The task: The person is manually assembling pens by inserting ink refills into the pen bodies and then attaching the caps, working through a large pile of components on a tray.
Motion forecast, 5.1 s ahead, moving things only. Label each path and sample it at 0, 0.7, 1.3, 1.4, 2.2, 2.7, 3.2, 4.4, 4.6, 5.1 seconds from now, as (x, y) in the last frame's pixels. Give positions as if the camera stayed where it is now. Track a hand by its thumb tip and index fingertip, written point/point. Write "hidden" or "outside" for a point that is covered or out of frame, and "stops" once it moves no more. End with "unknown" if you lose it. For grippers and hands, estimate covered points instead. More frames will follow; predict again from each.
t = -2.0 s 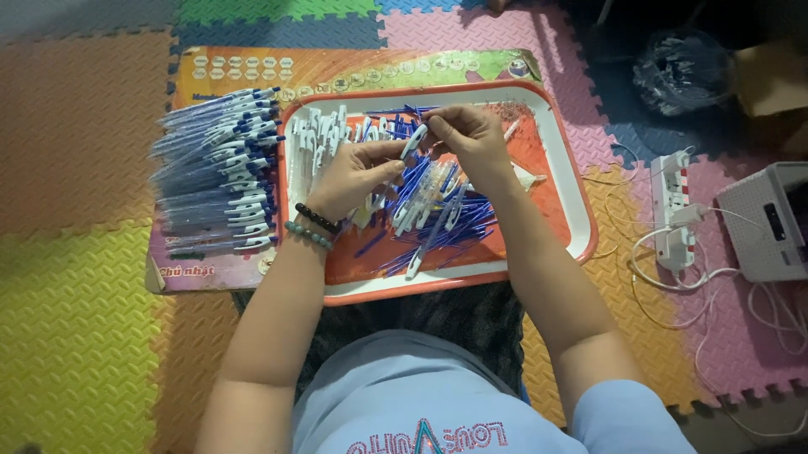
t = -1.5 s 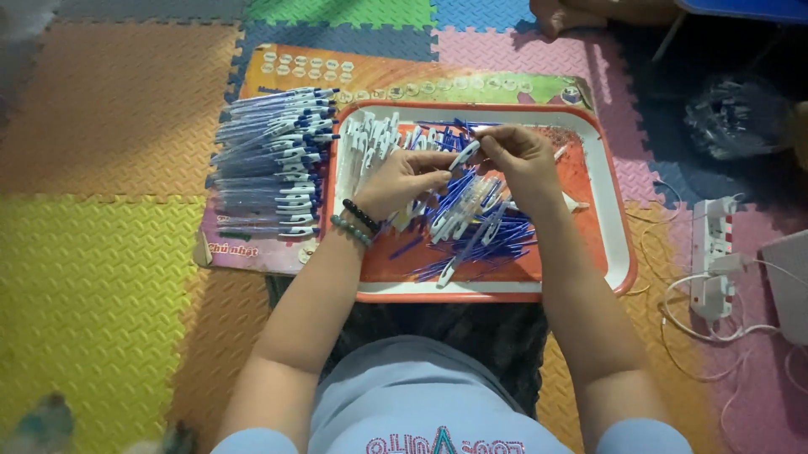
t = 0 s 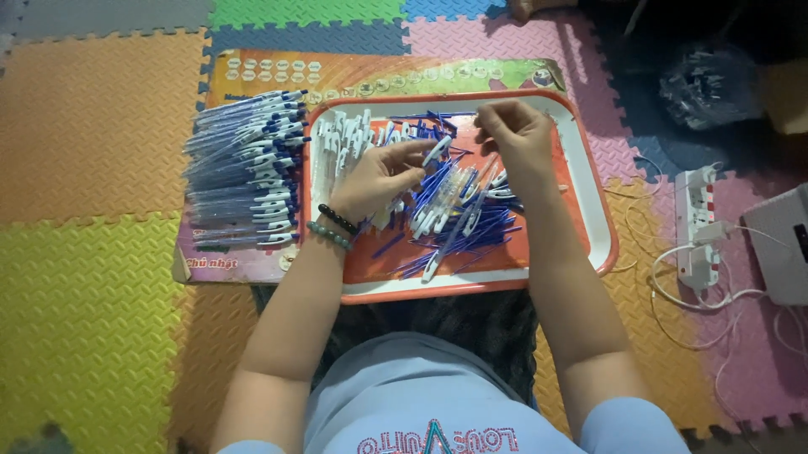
clear pen with white clip: (420, 168) (235, 181) hidden hidden hidden hidden hidden hidden hidden hidden
clear pen with white clip: (526, 145) (526, 145) (526, 145) (526, 145) (530, 146) (443, 130) (458, 163) (431, 151) (439, 169) (449, 174)
thin blue ink refill: hidden hidden hidden hidden hidden hidden hidden (443, 124) (488, 92) (489, 93)
left hand: (422, 173)/(432, 142) (230, 189)/(245, 177) (288, 167)/(294, 153) (324, 164)/(332, 154) (428, 167)/(431, 157) (414, 144)/(416, 133) (430, 172)/(436, 157) (413, 156)/(415, 134) (424, 181)/(434, 152) (428, 187)/(438, 163)
right hand: (482, 109)/(482, 111) (538, 114)/(541, 115) (542, 152)/(546, 144) (541, 153)/(547, 148) (523, 152)/(517, 140) (432, 161)/(430, 138) (466, 123)/(469, 116) (450, 140)/(445, 117) (467, 117)/(502, 65) (470, 121)/(517, 58)

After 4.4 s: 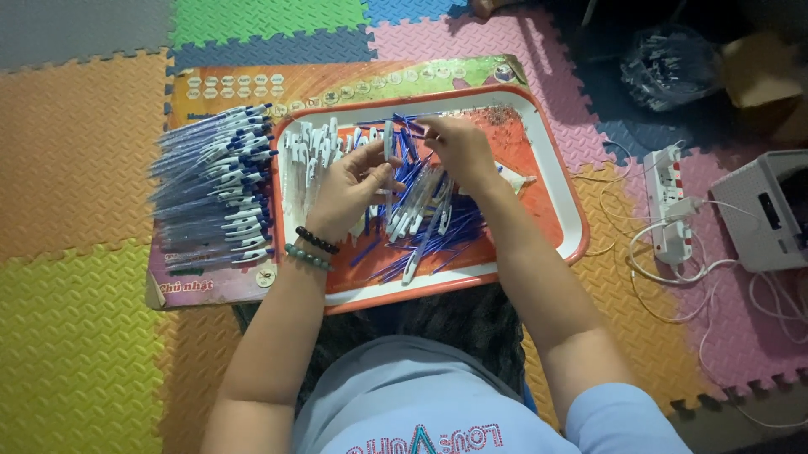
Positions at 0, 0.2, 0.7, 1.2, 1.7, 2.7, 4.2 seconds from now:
clear pen with white clip: (389, 161) (398, 179) (402, 184) (401, 177) (371, 155) (374, 159) (397, 181)
thin blue ink refill: (415, 129) (454, 95) (454, 96) hidden hidden hidden hidden
blue pen plunger cap: hidden hidden hidden hidden hidden (409, 141) (427, 130)
left hand: (386, 164)/(387, 141) (399, 188)/(408, 158) (403, 193)/(412, 168) (398, 183)/(406, 157) (368, 155)/(370, 130) (371, 157)/(368, 129) (395, 187)/(402, 162)
right hand: (425, 144)/(417, 122) (436, 121)/(466, 68) (439, 125)/(479, 60) (422, 132)/(411, 124) (405, 166)/(408, 162) (409, 154)/(404, 143) (439, 118)/(438, 104)

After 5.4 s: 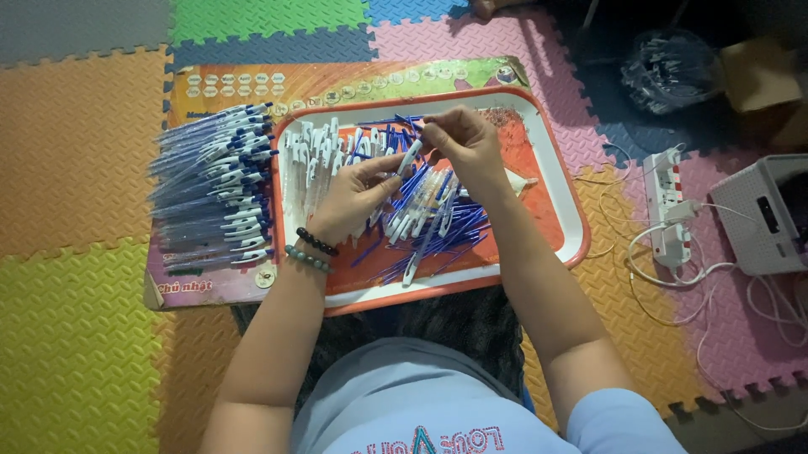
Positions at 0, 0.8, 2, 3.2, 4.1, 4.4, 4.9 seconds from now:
clear pen with white clip: (396, 177) (396, 175) (398, 180) (400, 180) (215, 207) hidden hidden
left hand: (397, 180)/(403, 154) (396, 177)/(401, 156) (401, 185)/(408, 162) (398, 187)/(406, 167) (209, 216)/(221, 202) (207, 227)/(224, 210) (206, 229)/(221, 208)
right hand: (429, 126)/(429, 121) (425, 131)/(424, 143) (426, 137)/(429, 152) (424, 135)/(434, 165) (489, 117)/(495, 117) (515, 138)/(518, 135) (499, 146)/(499, 145)

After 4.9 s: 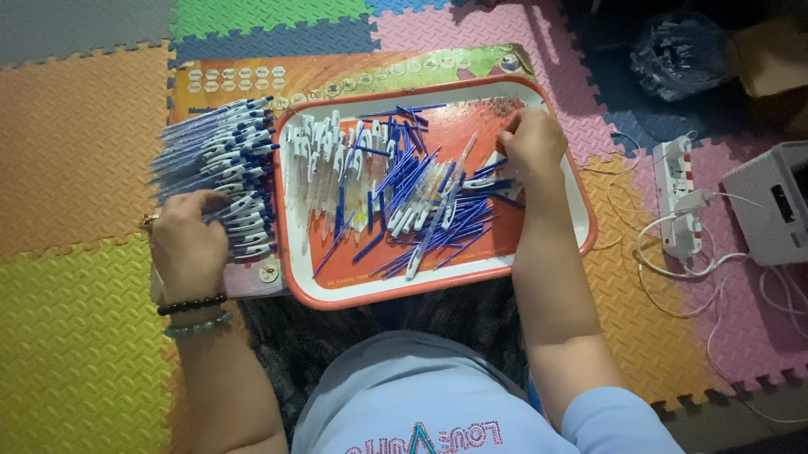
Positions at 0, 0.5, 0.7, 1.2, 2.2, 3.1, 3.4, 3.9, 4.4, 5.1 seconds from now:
clear pen with white clip: hidden hidden hidden (364, 175) (394, 171) (361, 152) (387, 170) (397, 181) (394, 177) (383, 168)
left hand: (210, 226)/(225, 205) (351, 174)/(354, 169) (353, 165)/(345, 165) (365, 168)/(357, 171) (397, 161)/(397, 150) (353, 135)/(358, 121) (391, 167)/(397, 147) (403, 177)/(410, 159) (398, 167)/(404, 150) (382, 149)/(379, 116)
right hand: (504, 136)/(505, 135) (485, 120)/(482, 109) (483, 118)/(482, 106) (471, 112)/(471, 100) (420, 134)/(414, 131) (371, 207)/(372, 203) (495, 88)/(498, 75) (485, 94)/(488, 80) (418, 136)/(419, 131) (415, 164)/(415, 160)

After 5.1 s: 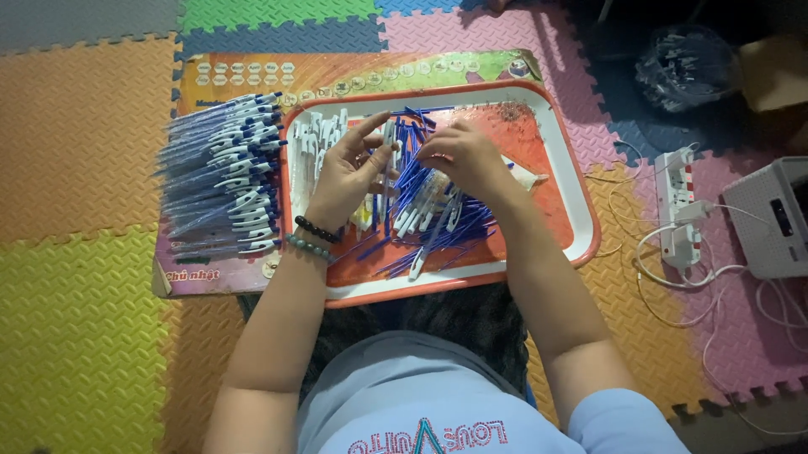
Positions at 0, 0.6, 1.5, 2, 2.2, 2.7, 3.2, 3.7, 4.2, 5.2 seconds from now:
clear pen with white clip: (388, 164) (387, 165) (391, 168) (397, 174) stops
blue pen plunger cap: hidden hidden (420, 131) (428, 143) (436, 129) (430, 139) (428, 140) (427, 136) hidden hidden
left hand: (387, 145)/(385, 112) (387, 149)/(388, 125) (395, 157)/(396, 136) (403, 168)/(411, 153) stops
right hand: (419, 162)/(419, 158) (421, 161)/(419, 151) (431, 137)/(421, 125) (435, 141)/(427, 135) (432, 134)/(437, 115) (439, 124)/(432, 111) (428, 136)/(430, 129) (436, 129)/(430, 124) (426, 137)/(425, 140) (424, 135)/(432, 147)

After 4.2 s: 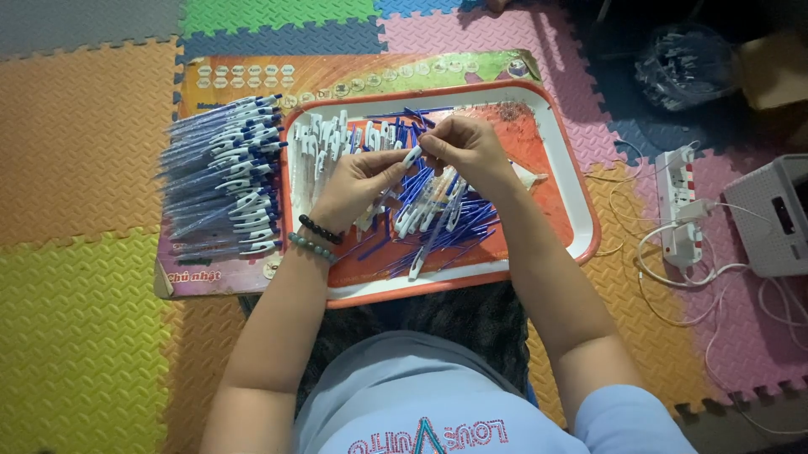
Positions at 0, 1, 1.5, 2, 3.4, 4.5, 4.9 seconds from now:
clear pen with white clip: (396, 174) (400, 174) (406, 160) (406, 162) (255, 136) hidden hidden
left hand: (401, 167)/(407, 151) (406, 168)/(410, 151) (401, 174)/(404, 156) (402, 177)/(404, 159) (256, 142)/(264, 130) (266, 180)/(264, 160) (367, 188)/(360, 183)
right hand: (425, 138)/(424, 141) (423, 136)/(431, 148) (439, 119)/(441, 130) (442, 119)/(441, 129) (478, 98)/(479, 106) (518, 143)/(522, 139) (501, 118)/(500, 102)

